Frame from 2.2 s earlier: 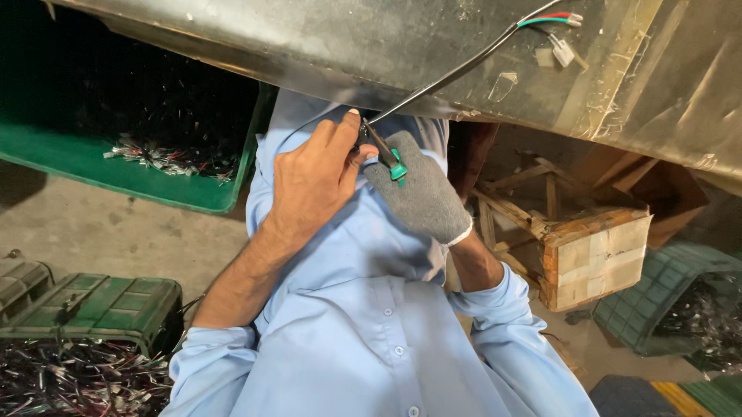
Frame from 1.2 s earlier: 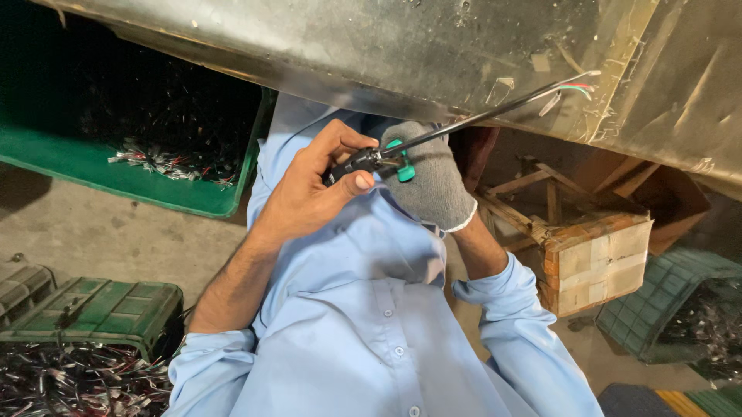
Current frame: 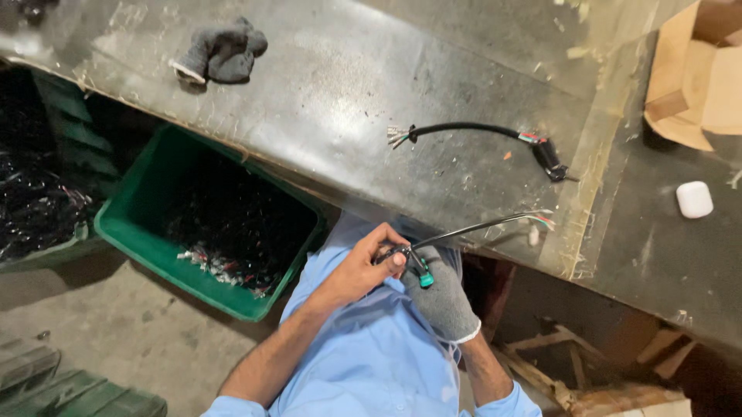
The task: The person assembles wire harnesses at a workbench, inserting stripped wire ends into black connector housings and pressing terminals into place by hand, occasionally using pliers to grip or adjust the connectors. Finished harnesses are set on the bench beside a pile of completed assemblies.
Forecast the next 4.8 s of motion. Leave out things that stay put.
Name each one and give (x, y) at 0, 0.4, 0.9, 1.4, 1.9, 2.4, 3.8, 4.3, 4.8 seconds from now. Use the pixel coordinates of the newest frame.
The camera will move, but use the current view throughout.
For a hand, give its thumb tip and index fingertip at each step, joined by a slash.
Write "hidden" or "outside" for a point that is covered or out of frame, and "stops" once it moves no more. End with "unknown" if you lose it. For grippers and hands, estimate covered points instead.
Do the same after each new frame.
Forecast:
black wire harness with switch housing: (458, 232) (461, 217) (461, 218) (449, 212) (460, 207) (478, 168) hidden hidden hidden
green-handled needle-nose pliers: (422, 272) (419, 269) (420, 267) (413, 264) (422, 263) (458, 244) (479, 214) (479, 227) (477, 197)
left hand: (404, 256)/(405, 248) (410, 257)/(401, 233) (391, 249)/(389, 259) (402, 255)/(388, 231) (410, 250)/(397, 233) (421, 200)/(415, 175) unknown
right hand: (403, 269)/(411, 259) (402, 270)/(407, 258) (404, 270)/(410, 254) (398, 273)/(410, 257) (411, 265)/(420, 249) (437, 240)/(453, 223) (468, 214)/(478, 197) (470, 230)/(481, 207) (452, 205)/(488, 179)

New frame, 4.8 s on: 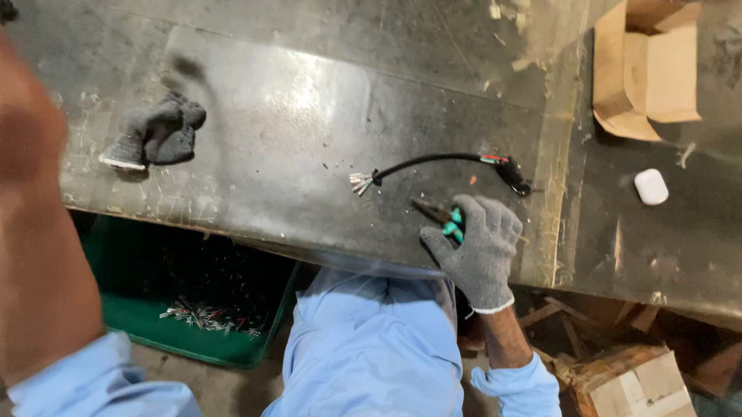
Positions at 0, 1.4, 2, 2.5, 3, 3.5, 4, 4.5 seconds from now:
black wire harness with switch housing: hidden (477, 265) (405, 289) (394, 298) (361, 294) (459, 252) (466, 264) (482, 286)
right hand: (429, 232)/(458, 203) (468, 282)/(447, 291) (419, 306)/(412, 294) (402, 305)/(401, 297) (393, 311)/(388, 298) (416, 291)/(412, 282) (410, 293)/(411, 279) (404, 306)/(412, 289)

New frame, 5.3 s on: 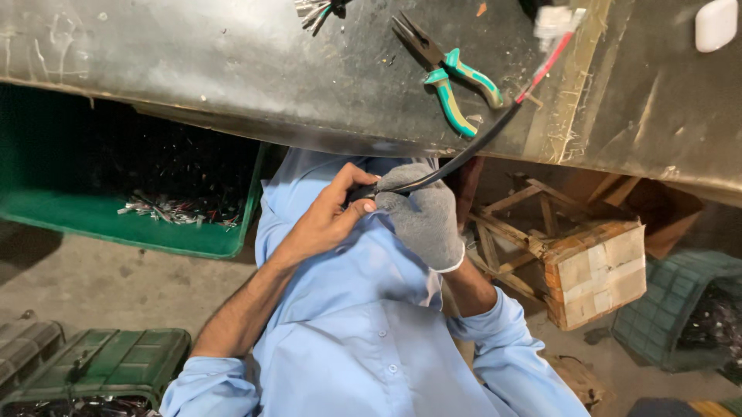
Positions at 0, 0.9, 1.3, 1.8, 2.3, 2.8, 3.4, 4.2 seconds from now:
black wire harness with switch housing: (461, 159) (434, 136) (397, 110) (431, 139) (425, 136) (437, 143) (416, 130) (400, 122)
green-handled needle-nose pliers: (444, 70) (444, 70) (436, 118) (419, 179) (385, 197) (383, 193) (382, 195) (382, 204)
left hand: (375, 204)/(374, 184) (359, 192)/(362, 172) (340, 178)/(332, 152) (367, 221)/(353, 182) (363, 220)/(346, 184) (364, 227)/(350, 193) (366, 213)/(345, 176) (361, 202)/(334, 170)
right hand: (378, 197)/(384, 183) (379, 193)/(393, 165) (406, 151)/(446, 103) (388, 175)/(382, 171) (367, 201)/(370, 180) (371, 194)/(373, 179) (368, 203)/(370, 176) (364, 213)/(378, 195)

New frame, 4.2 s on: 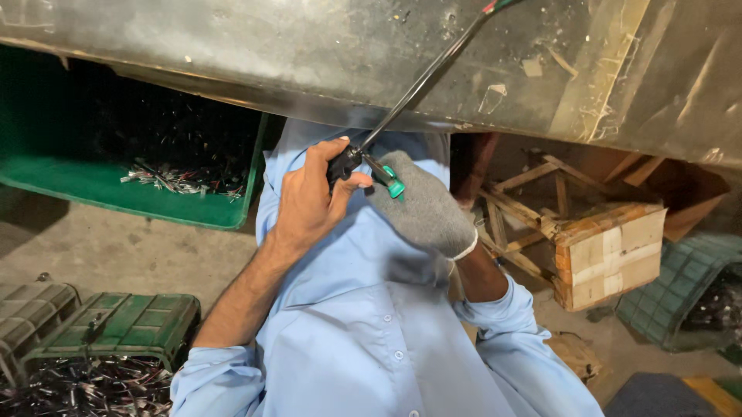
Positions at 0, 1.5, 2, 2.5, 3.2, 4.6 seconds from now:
black wire harness with switch housing: (413, 90) (422, 89) (423, 88) (418, 82) (421, 81) (462, 110)
left hand: (367, 178)/(339, 143) (362, 166)/(347, 132) (360, 166)/(343, 129) (354, 164)/(338, 130) (364, 172)/(343, 130) (373, 190)/(356, 153)
right hand: (370, 190)/(385, 171) (363, 183)/(378, 167) (361, 183)/(378, 168) (365, 183)/(377, 159) (357, 182)/(376, 164) (373, 183)/(378, 156)

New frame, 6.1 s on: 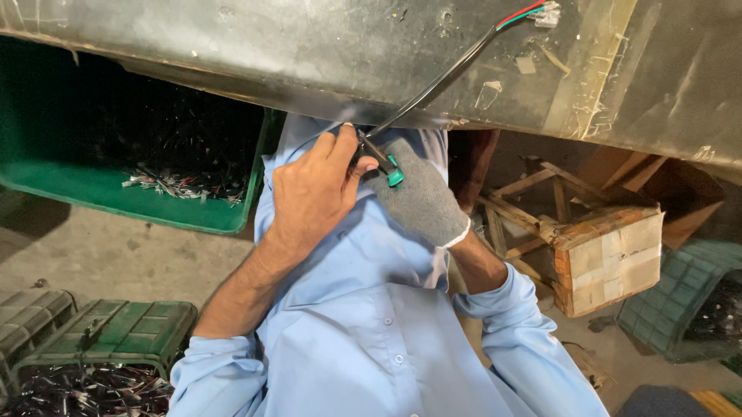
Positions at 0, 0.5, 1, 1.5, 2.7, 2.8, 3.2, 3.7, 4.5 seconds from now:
black wire harness with switch housing: (435, 83) (460, 95) (432, 73) (478, 97) (443, 81) (442, 86) (449, 92) (467, 92) (438, 60)
green-handled needle-nose pliers: (391, 169) (397, 170) (399, 166) (405, 173) (399, 168) (400, 169) (400, 170) (395, 170) (390, 148)
left hand: (377, 162)/(353, 130) (372, 177)/(366, 162) (373, 164)/(357, 129) (367, 174)/(373, 158) (379, 166)/(364, 134) (369, 165)/(364, 146) (383, 175)/(364, 138) (357, 160)/(361, 153) (351, 123)/(353, 121)
right hand: (372, 178)/(383, 154) (378, 177)/(381, 158) (377, 168)/(390, 145) (385, 177)/(388, 155) (380, 178)/(383, 147) (380, 178)/(388, 149) (377, 178)/(388, 152) (377, 176)/(383, 153) (374, 157)/(382, 141)

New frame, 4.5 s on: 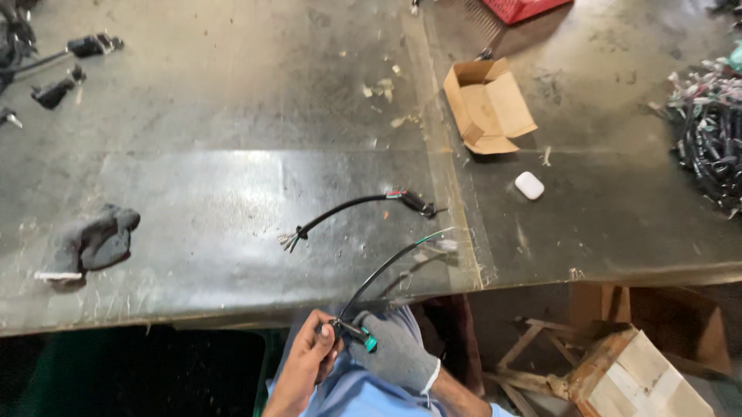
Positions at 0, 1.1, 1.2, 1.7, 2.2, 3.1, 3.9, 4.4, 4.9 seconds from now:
left hand: (331, 327)/(333, 326) (352, 332)/(336, 311) (350, 332)/(339, 319) (351, 333)/(334, 316) (337, 326)/(338, 336) (344, 331)/(340, 330) (356, 335)/(345, 322) (344, 333)/(347, 338) (354, 334)/(337, 318)

